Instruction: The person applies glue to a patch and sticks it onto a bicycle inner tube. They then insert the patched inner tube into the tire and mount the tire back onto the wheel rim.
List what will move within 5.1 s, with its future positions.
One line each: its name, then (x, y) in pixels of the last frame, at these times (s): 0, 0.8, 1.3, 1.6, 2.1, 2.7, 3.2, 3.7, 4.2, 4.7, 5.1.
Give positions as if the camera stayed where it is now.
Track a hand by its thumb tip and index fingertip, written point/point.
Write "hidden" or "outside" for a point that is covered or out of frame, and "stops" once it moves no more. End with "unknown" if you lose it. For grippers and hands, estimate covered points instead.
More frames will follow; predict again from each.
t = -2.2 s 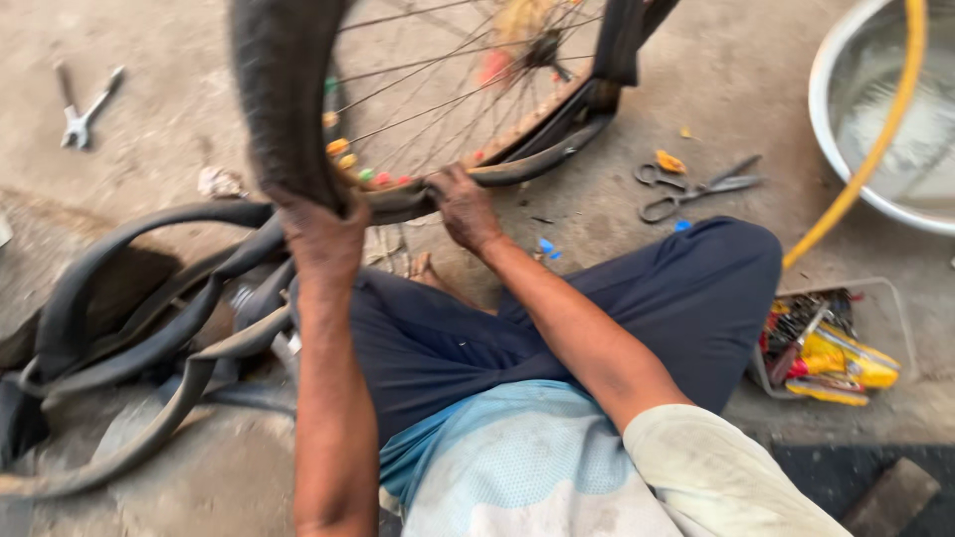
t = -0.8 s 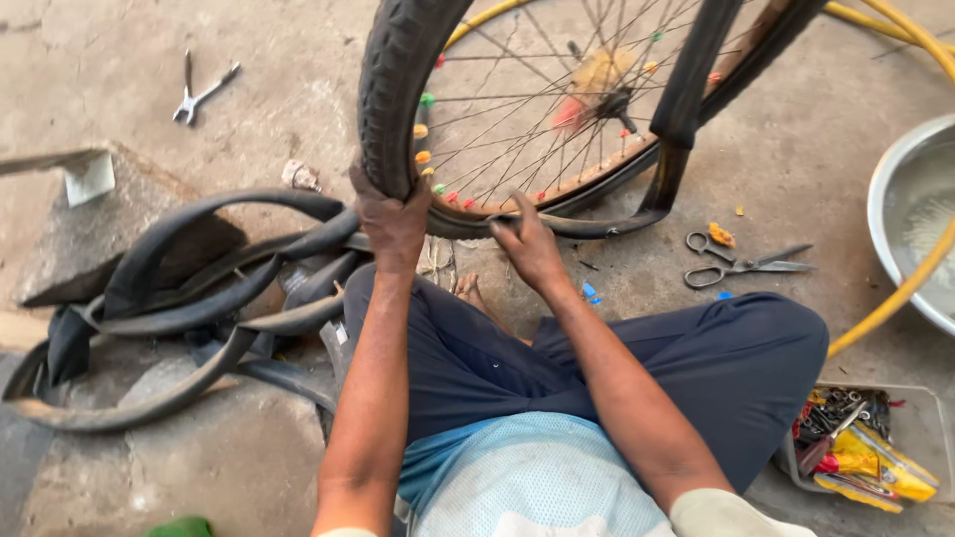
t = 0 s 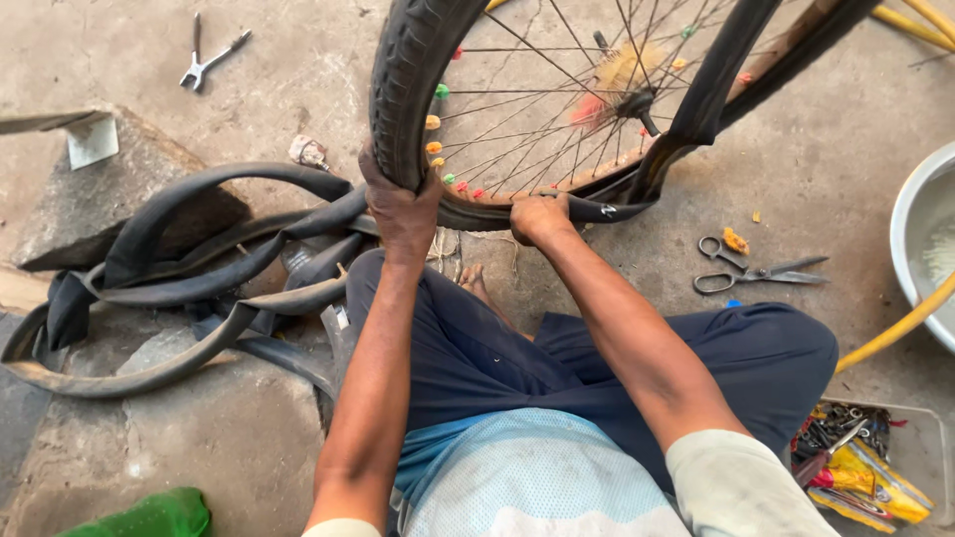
spoked bicycle wheel with black tire: (591, 92) (662, 36) (680, 45) (671, 49) (661, 15) (670, 24) (674, 20) (686, 29) (693, 33) (660, 45) (653, 44)
black inner tube with yellow stripe: (651, 172) (704, 200) (699, 208) (692, 211) (688, 197) (669, 200) (672, 201) (669, 215) (693, 218) (643, 206) (671, 218)
left hand: (433, 168)/(376, 135) (482, 77)/(461, 49) (513, 97)/(474, 59) (499, 76)/(475, 52) (444, 119)/(415, 109) (492, 39)/(450, 16) (461, 47)/(445, 36) (474, 83)/(443, 79) (492, 89)/(432, 49) (483, 91)/(423, 54) (502, 71)/(447, 36)
right hand: (525, 220)/(519, 212) outside outside outside outside outside outside outside outside (511, 213)/(547, 190) (542, 205)/(561, 174)

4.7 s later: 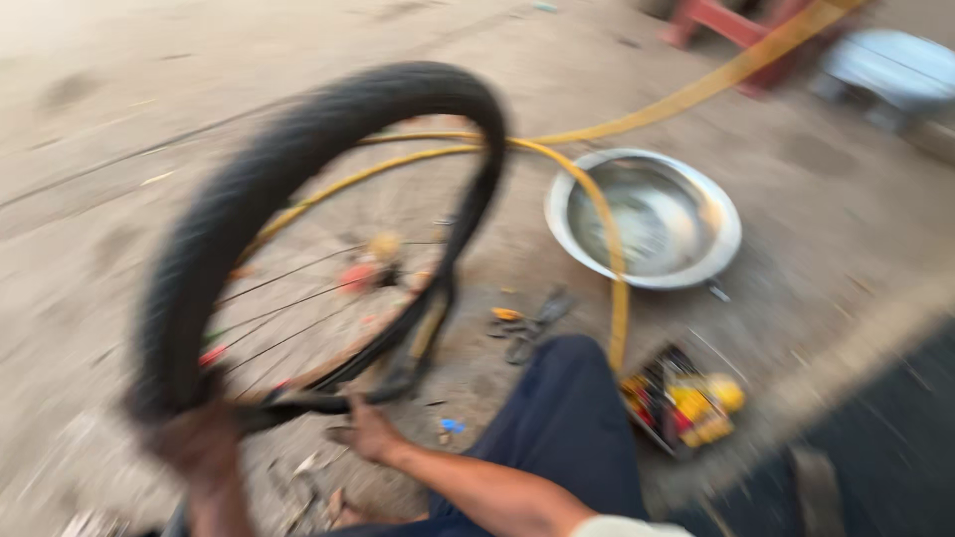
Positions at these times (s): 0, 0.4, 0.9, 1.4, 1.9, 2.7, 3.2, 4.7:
spoked bicycle wheel with black tire: (336, 254) (336, 252) (337, 254) (337, 262) (336, 264) (349, 235) (374, 217) (331, 293)
black inner tube with yellow stripe: (422, 343) (445, 337) (437, 326) (434, 314) (435, 309) (427, 310) (429, 308) (405, 355)
left hand: (222, 364)/(143, 377) (232, 339)/(163, 347) (229, 327)/(163, 333) (232, 315)/(170, 317) (245, 387)/(186, 394) (237, 365)/(188, 371) (293, 307)/(238, 285) (225, 388)/(140, 359)
right hand: (323, 428)/(345, 385) (344, 402)/(345, 367) (318, 387)/(323, 366) (298, 397)/(294, 392) (318, 413)/(303, 397) (288, 399)/(279, 381) (286, 366)/(262, 351) unknown

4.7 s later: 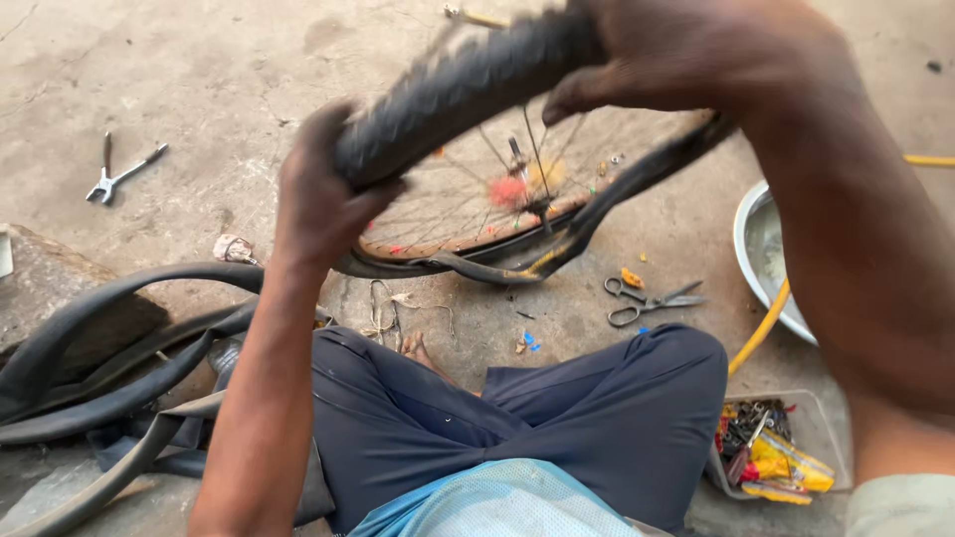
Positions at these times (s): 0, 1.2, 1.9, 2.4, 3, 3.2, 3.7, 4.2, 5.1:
spoked bicycle wheel with black tire: (530, 157) (511, 131) (505, 124) (512, 122) (505, 121) (500, 123) (481, 128) stops
black inner tube with yellow stripe: (560, 251) (542, 242) (539, 242) (545, 238) (542, 237) (537, 239) (526, 241) stops
left hand: (403, 189)/(358, 125) (371, 95)/(341, 65) (363, 97)/(323, 68) (377, 82)/(344, 60) (391, 63)/(350, 36) (388, 67)/(353, 28) (399, 57)/(377, 17) (394, 52)/(361, 11) (419, 48)/(379, 8)

